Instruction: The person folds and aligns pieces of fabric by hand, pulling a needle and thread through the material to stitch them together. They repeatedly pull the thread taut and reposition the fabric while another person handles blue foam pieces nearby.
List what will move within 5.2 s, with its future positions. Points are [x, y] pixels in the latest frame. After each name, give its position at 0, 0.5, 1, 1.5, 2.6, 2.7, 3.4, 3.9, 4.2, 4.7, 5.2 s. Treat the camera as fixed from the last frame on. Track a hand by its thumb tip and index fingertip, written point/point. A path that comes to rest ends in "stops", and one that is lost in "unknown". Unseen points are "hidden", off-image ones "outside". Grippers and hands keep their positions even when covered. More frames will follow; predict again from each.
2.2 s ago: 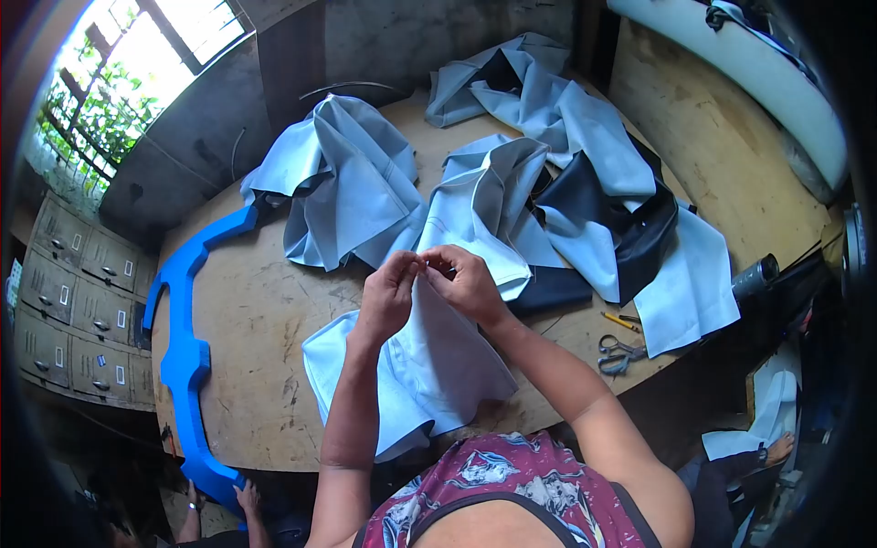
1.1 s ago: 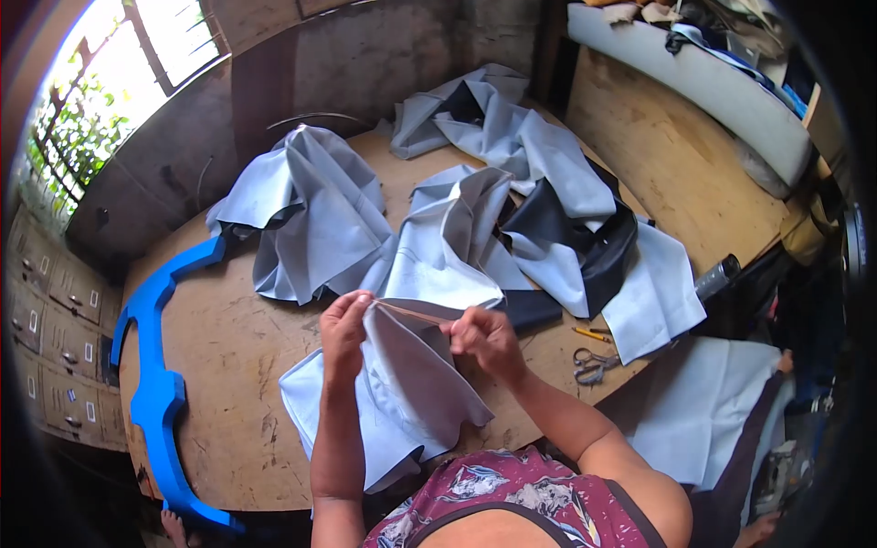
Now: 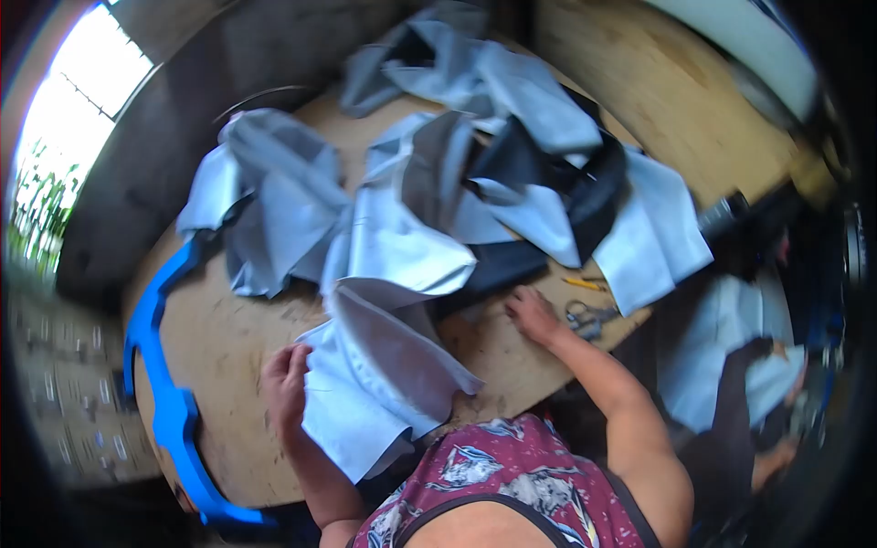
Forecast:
long grey stitched vinyl cover: [391, 281] [391, 281] [391, 281] [391, 281] [391, 289] [392, 290] [376, 292] [389, 284] [389, 283] [389, 308] [392, 292]
grey vinyl cover with black underside: [267, 199] [267, 199] [270, 192] [304, 127] [301, 149] stops
large grey and black vinyl sheet: [493, 79] [493, 79] [493, 79] [493, 79] [546, 51] [556, 53] [574, 93] [543, 71] stops
long sewing needle: hidden hidden hidden hidden hidden hidden hidden hidden [463, 102] [464, 69] [484, 75]
left hand: [301, 348]/[309, 352] [284, 369]/[273, 365] [326, 227]/[290, 224] [363, 82]/[359, 87] [307, 364]/[282, 371] [311, 375]/[288, 388] [323, 391]/[323, 403] [336, 354]/[334, 354] [346, 353]/[336, 355] [362, 359]/[336, 359] [360, 346]/[343, 350]
right hand: [512, 312]/[510, 307] [519, 313]/[515, 298] [510, 301]/[509, 315] [505, 307]/[496, 318] [670, 70]/[676, 70] [682, 88]/[690, 90] [679, 125]/[686, 122] [566, 115]/[568, 117] [463, 98]/[471, 99] [471, 83]/[474, 83] [446, 139]/[442, 131]

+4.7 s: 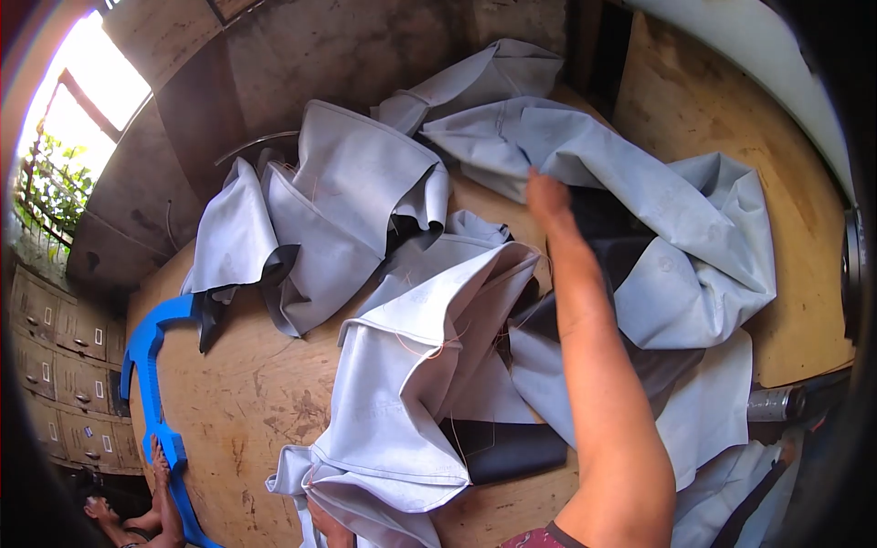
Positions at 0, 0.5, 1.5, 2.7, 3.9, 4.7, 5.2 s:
long grey stitched vinyl cover: [391, 404] [393, 404] [401, 377] [430, 410] [470, 405] [450, 406] [424, 404]
long sewing needle: [525, 156] [552, 183] [650, 310] hidden hidden hidden hidden
left hand: [339, 492]/[313, 483] [337, 489]/[320, 484] [269, 507]/[264, 500] [335, 540]/[330, 505] outside outside outside
right hand: [531, 180]/[534, 177] [475, 302]/[472, 284] [615, 321]/[608, 303] outside [593, 301]/[650, 297] [506, 402]/[544, 387] [389, 388]/[389, 373]

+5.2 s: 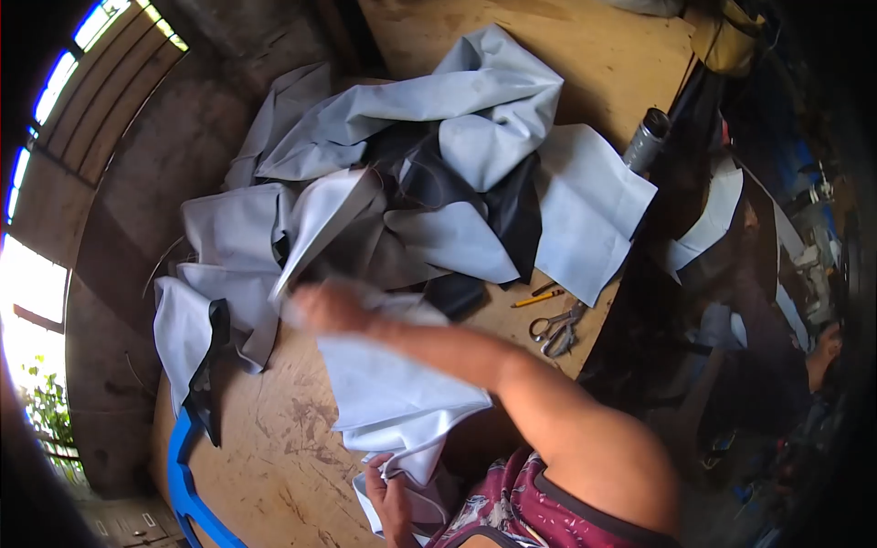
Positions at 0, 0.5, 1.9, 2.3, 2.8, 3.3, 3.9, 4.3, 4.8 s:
long grey stitched vinyl cover: [384, 356] [348, 410] [339, 394] [345, 399] stops
long sewing needle: hidden hidden [515, 289] [400, 459] [397, 481] [402, 477] [399, 480] [401, 478] [397, 464]
length of orange thread: hidden hidden [422, 290] [380, 395] [377, 405] [379, 394] [381, 395] [381, 393] [397, 375]
left hand: [398, 474]/[392, 458] [415, 477]/[417, 461] [375, 479]/[364, 448] [394, 478]/[389, 466] [398, 471]/[393, 461] [397, 467]/[395, 459] [403, 473]/[395, 467] [403, 475]/[400, 473] [402, 465]/[402, 456]
right hand: [307, 317]/[303, 309] [300, 371]/[303, 368] [510, 303]/[516, 297] [411, 470]/[409, 472] [415, 474]/[407, 471] [414, 489]/[414, 491] [409, 490]/[411, 488] [409, 486]/[412, 491] [405, 466]/[407, 479]

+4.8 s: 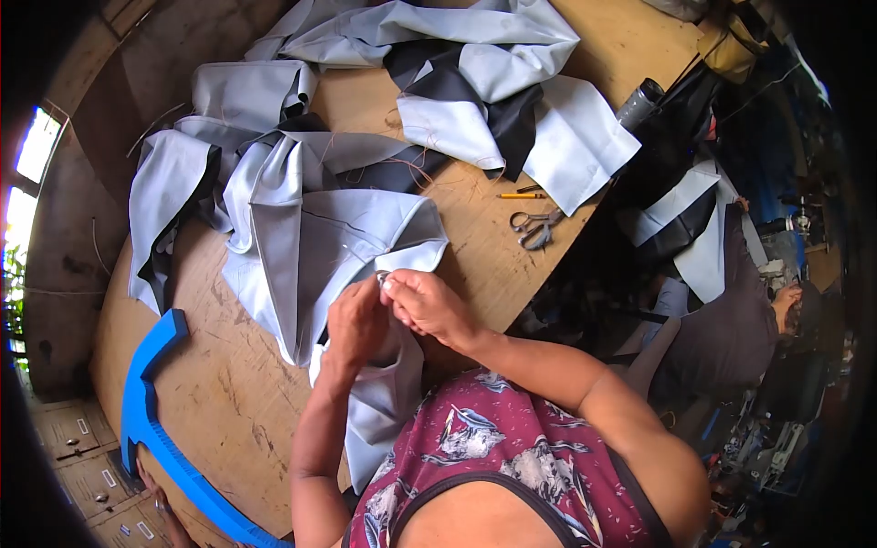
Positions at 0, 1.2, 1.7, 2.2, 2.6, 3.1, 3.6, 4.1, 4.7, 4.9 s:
long sewing needle: [382, 278] hidden hidden hidden hidden hidden [379, 306] [384, 292] [380, 290] [383, 259]
length of orange thread: [411, 170] [465, 235] [476, 281] [436, 291] [439, 379] [412, 357] [391, 332] [391, 312] stops
left hand: [381, 295]/[384, 283] [478, 269]/[442, 225] [466, 397]/[464, 389] [365, 474]/[370, 469] [426, 409]/[430, 404] [398, 392]/[394, 387] [374, 343]/[373, 323] [379, 325]/[382, 305] [381, 321]/[379, 308] [359, 327]/[363, 318]
right hand: [391, 280]/[388, 302] [474, 222]/[475, 235] [463, 64]/[457, 68] [462, 41]/[462, 44] [458, 359]/[451, 348] [443, 337]/[430, 317] [414, 331]/[416, 327] [399, 312]/[399, 307] [389, 313]/[392, 308] [392, 270]/[395, 269]

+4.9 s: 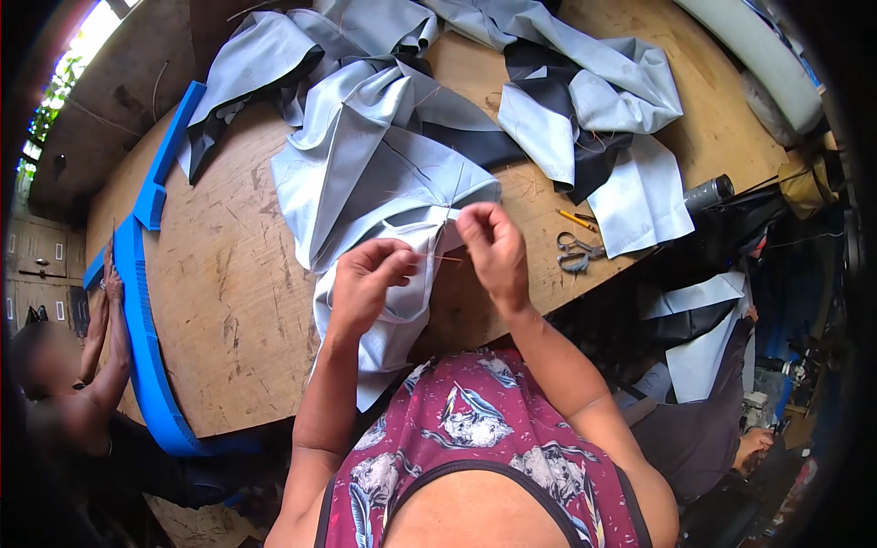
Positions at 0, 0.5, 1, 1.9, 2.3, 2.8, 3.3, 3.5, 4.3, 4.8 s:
long grey stitched vinyl cover: [377, 189] [377, 189] [377, 191] [394, 180] [378, 185] stops
long sewing needle: [459, 203] [472, 166] [469, 152] [525, 196] [540, 209] hidden hidden hidden hidden hidden
length of orange thread: [438, 255] [408, 222] [456, 211] [448, 212] [417, 150] [460, 258] [540, 301] [538, 300] [480, 307] [484, 299]
left hand: [406, 253]/[411, 248] [348, 268]/[348, 273] [440, 230]/[448, 209] [432, 207]/[434, 212] [397, 161]/[409, 166] [337, 71]/[352, 64] [275, 19]/[288, 13] [270, 15]/[286, 9] [499, 190]/[500, 191] [503, 193]/[502, 182]
right hand: [464, 215]/[463, 218] [463, 170]/[451, 198] [463, 161]/[457, 196] [665, 159]/[643, 164] [543, 184]/[546, 200] [487, 306]/[481, 314] [775, 391]/[749, 396] [806, 405]/[791, 400] [523, 181]/[517, 177] [525, 171]/[512, 170]

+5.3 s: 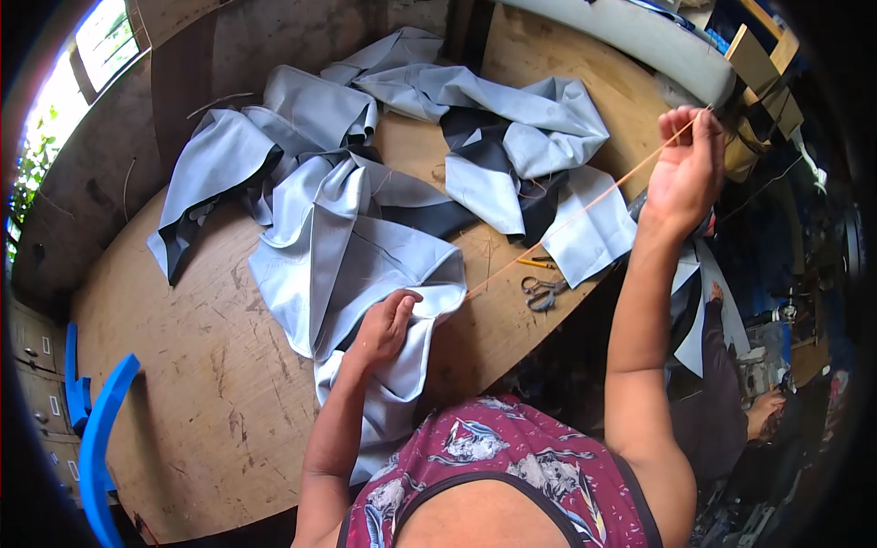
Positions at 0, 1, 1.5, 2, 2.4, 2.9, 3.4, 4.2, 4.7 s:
length of orange thread: [586, 207] [440, 327] [434, 304] [431, 297] [437, 308] [463, 305] [480, 331] [428, 301] [431, 305]
left hand: [409, 299]/[417, 296] [429, 303]/[422, 302] [429, 297]/[427, 299] [424, 295]/[423, 285] [431, 303]/[432, 309] [418, 303]/[416, 301] [443, 315]/[448, 307] [415, 293]/[416, 289] [426, 305]/[432, 310]
right hand: [708, 116]/[695, 113] [454, 343]/[455, 341] [441, 313]/[445, 301] [439, 307]/[439, 299] [447, 309]/[450, 306] [512, 299]/[523, 309] [518, 346]/[517, 346] [438, 309]/[439, 303] [442, 314]/[447, 306]

